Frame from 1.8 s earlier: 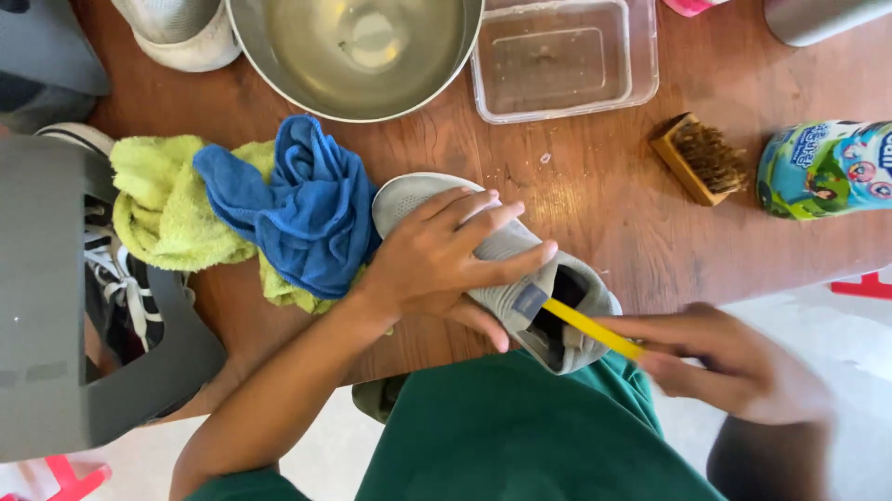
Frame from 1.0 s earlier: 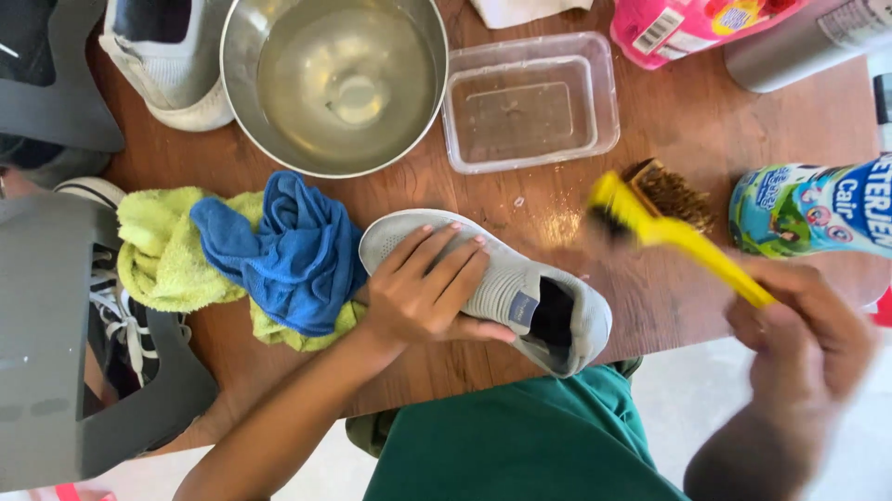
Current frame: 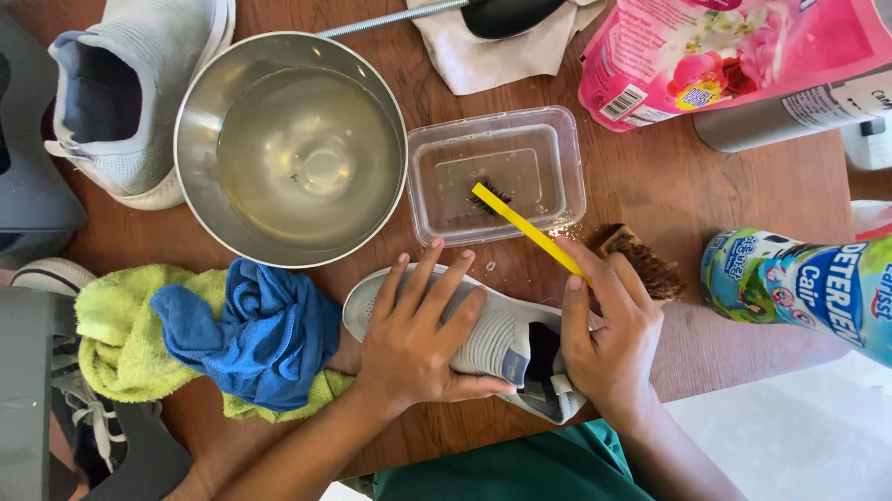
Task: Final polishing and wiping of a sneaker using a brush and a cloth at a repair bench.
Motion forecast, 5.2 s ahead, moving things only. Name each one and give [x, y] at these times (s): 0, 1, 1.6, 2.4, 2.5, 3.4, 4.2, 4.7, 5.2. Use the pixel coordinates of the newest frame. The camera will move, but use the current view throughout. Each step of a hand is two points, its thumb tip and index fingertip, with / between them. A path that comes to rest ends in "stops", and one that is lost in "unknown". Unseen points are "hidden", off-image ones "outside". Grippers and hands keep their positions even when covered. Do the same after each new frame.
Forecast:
grey knit slip-on sneaker: [471, 338] [470, 337] [471, 351] [460, 366] [467, 356] [448, 362] [452, 362] stops
yellow long-handled brush: [537, 237] [542, 226] [603, 302] [532, 373] hidden hidden hidden [538, 353] [526, 368]
left hand: [517, 397]/[478, 297] [514, 401]/[479, 301] [490, 410]/[473, 301] [488, 420]/[477, 319] [496, 409]/[497, 321] [503, 447]/[474, 325] [474, 426]/[469, 317] [484, 417]/[476, 320] [497, 401]/[495, 338]
right hand: [580, 276]/[563, 240] [589, 277]/[579, 241] [694, 347]/[646, 310] [540, 376]/[528, 362] [521, 389]/[523, 399] [509, 388]/[517, 396] [528, 360]/[517, 347] [631, 377]/[608, 379] [558, 392]/[545, 379]

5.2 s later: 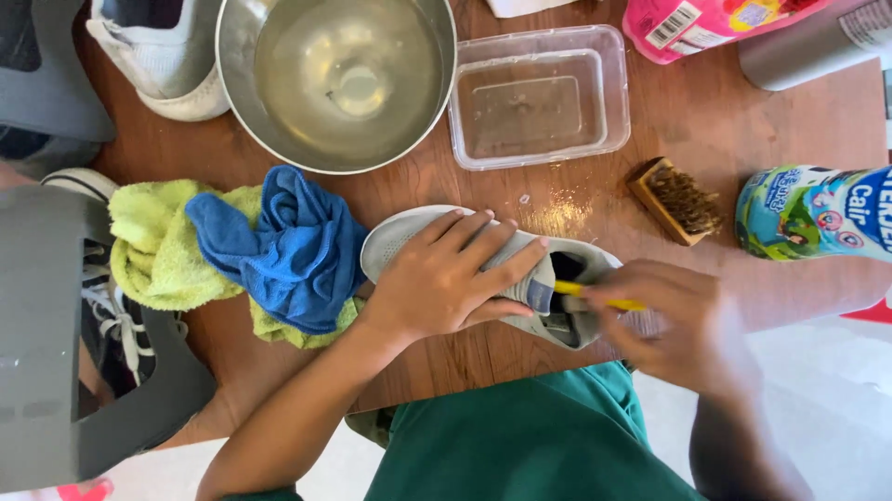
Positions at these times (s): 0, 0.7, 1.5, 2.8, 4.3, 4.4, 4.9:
grey knit slip-on sneaker: [499, 277] [485, 277] [487, 276] [477, 277] [463, 288] stops
yellow long-handled brush: [566, 288] [561, 285] [554, 282] hidden hidden hidden [531, 289]
left hand: [539, 315]/[541, 246] [537, 337]/[540, 246] [524, 317]/[506, 231] [536, 341]/[516, 239] [488, 283]/[498, 237] [487, 289]/[496, 236] [501, 351]/[514, 230]
right hand: [598, 311]/[586, 297] [520, 310]/[515, 311] [580, 289]/[586, 281] [555, 272]/[538, 263] [531, 299]/[527, 306] [550, 310]/[528, 310] [573, 282]/[537, 288]

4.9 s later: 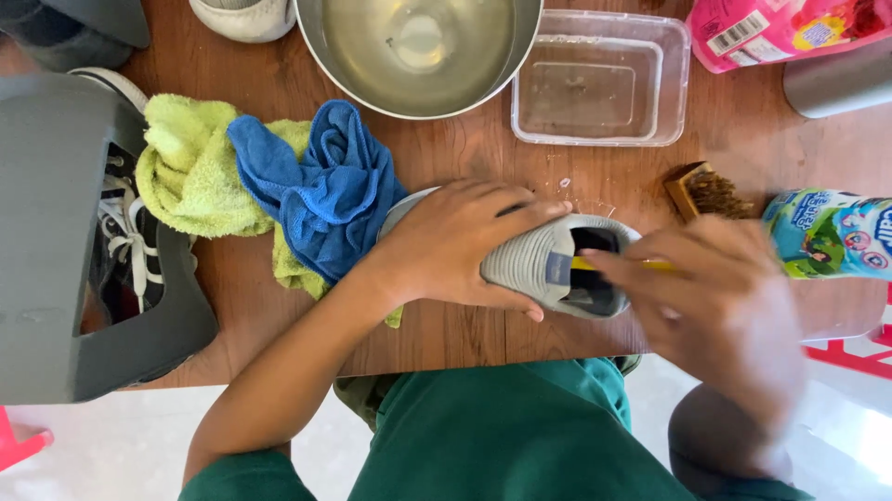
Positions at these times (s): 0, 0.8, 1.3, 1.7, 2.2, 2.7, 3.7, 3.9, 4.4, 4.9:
grey knit slip-on sneaker: [513, 256] [508, 246] [511, 251] [514, 252] [512, 250] [508, 248] [496, 262] stops
yellow long-handled brush: [580, 263] [574, 250] [570, 242] [583, 244] [570, 238] hidden hidden hidden hidden hidden
left hand: [537, 323]/[566, 205] [555, 330]/[567, 209] [553, 319]/[562, 205] [558, 319]/[562, 211] [556, 316]/[553, 204] [553, 332]/[559, 204] [530, 248]/[542, 222] [524, 264]/[541, 209] [524, 348]/[546, 219] [541, 350]/[548, 224]
right hand: [623, 261]/[589, 262] [525, 272]/[565, 282] [574, 246]/[579, 232] [615, 255]/[617, 239] [587, 244]/[587, 237] [546, 274]/[552, 276] [579, 276]/[558, 290] [580, 290]/[561, 294] [548, 311]/[552, 321] [530, 293]/[535, 288]

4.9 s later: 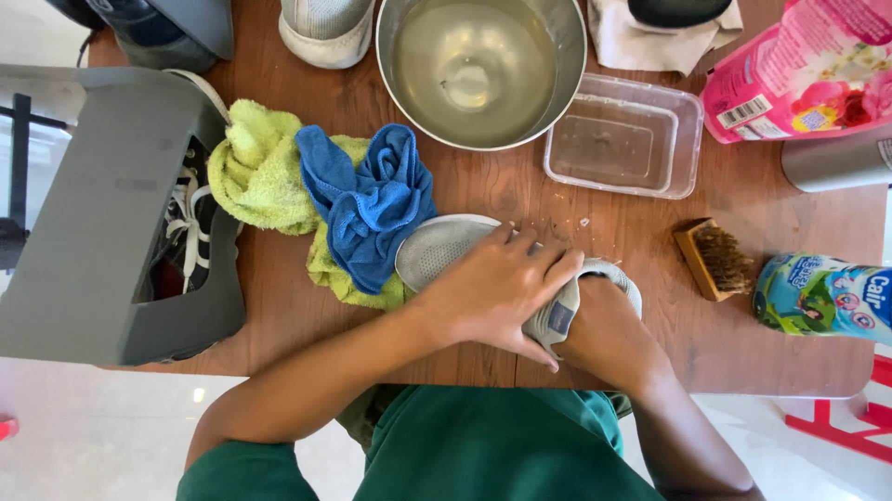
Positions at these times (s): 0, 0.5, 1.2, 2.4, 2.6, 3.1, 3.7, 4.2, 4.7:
grey knit slip-on sneaker: [519, 284] [515, 280] [519, 278] [529, 276] [529, 275] [536, 278] stops
yellow long-handled brush: hidden hidden [590, 286] hidden hidden [596, 275] [588, 274] [620, 282] [583, 290]
left hand: [555, 374]/[575, 255] [552, 361]/[575, 249] [566, 345]/[567, 251] [563, 348]/[576, 240] [561, 348]/[574, 235] [574, 320]/[583, 243] [576, 323]/[583, 247] [571, 321]/[577, 249] [568, 325]/[585, 254]
right hand: [545, 322]/[551, 316] [546, 328]/[563, 333] [614, 297]/[619, 292] [567, 289]/[572, 314] [563, 284]/[573, 312] [626, 290]/[612, 270] [602, 283]/[593, 274] [683, 302]/[660, 279] [630, 314]/[607, 288]

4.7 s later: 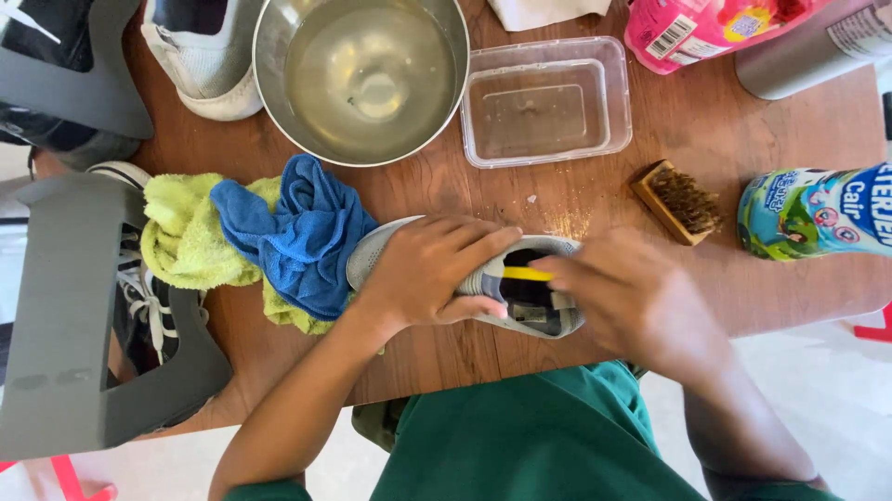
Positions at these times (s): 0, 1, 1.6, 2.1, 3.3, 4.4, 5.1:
left hand: [507, 313]/[517, 234] [515, 321]/[515, 232] [510, 331]/[514, 238] [510, 325]/[510, 237] [512, 330]/[506, 244] [464, 324]/[481, 243] [459, 328]/[480, 240]
right hand: [572, 286]/[541, 266] [507, 276]/[528, 289] [555, 293]/[556, 278] [566, 301]/[559, 284] [511, 297]/[508, 297] [530, 313]/[551, 329] [504, 344]/[525, 360]

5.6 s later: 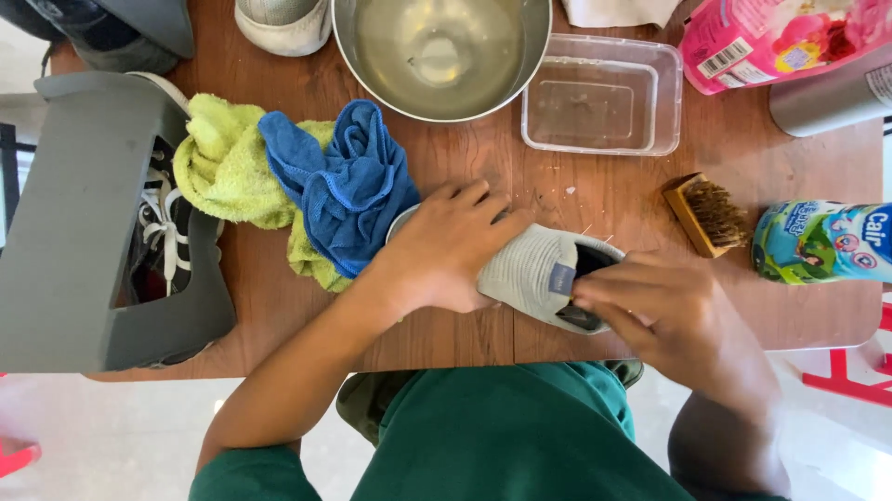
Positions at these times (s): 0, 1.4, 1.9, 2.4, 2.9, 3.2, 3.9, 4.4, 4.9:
left hand: [497, 306]/[534, 216] [496, 270]/[541, 228] [507, 284]/[538, 234] [510, 283]/[541, 233] [462, 320]/[462, 214] [488, 308]/[455, 222] [496, 314]/[453, 225] [514, 299]/[505, 219] [587, 333]/[574, 226]
right hand: [581, 302]/[577, 296] [595, 279]/[591, 292] [566, 298]/[604, 325] [593, 309]/[578, 299] [593, 284]/[592, 269] [552, 304]/[568, 311] [604, 281]/[584, 279] [582, 273]/[567, 265] [567, 272]/[571, 252]

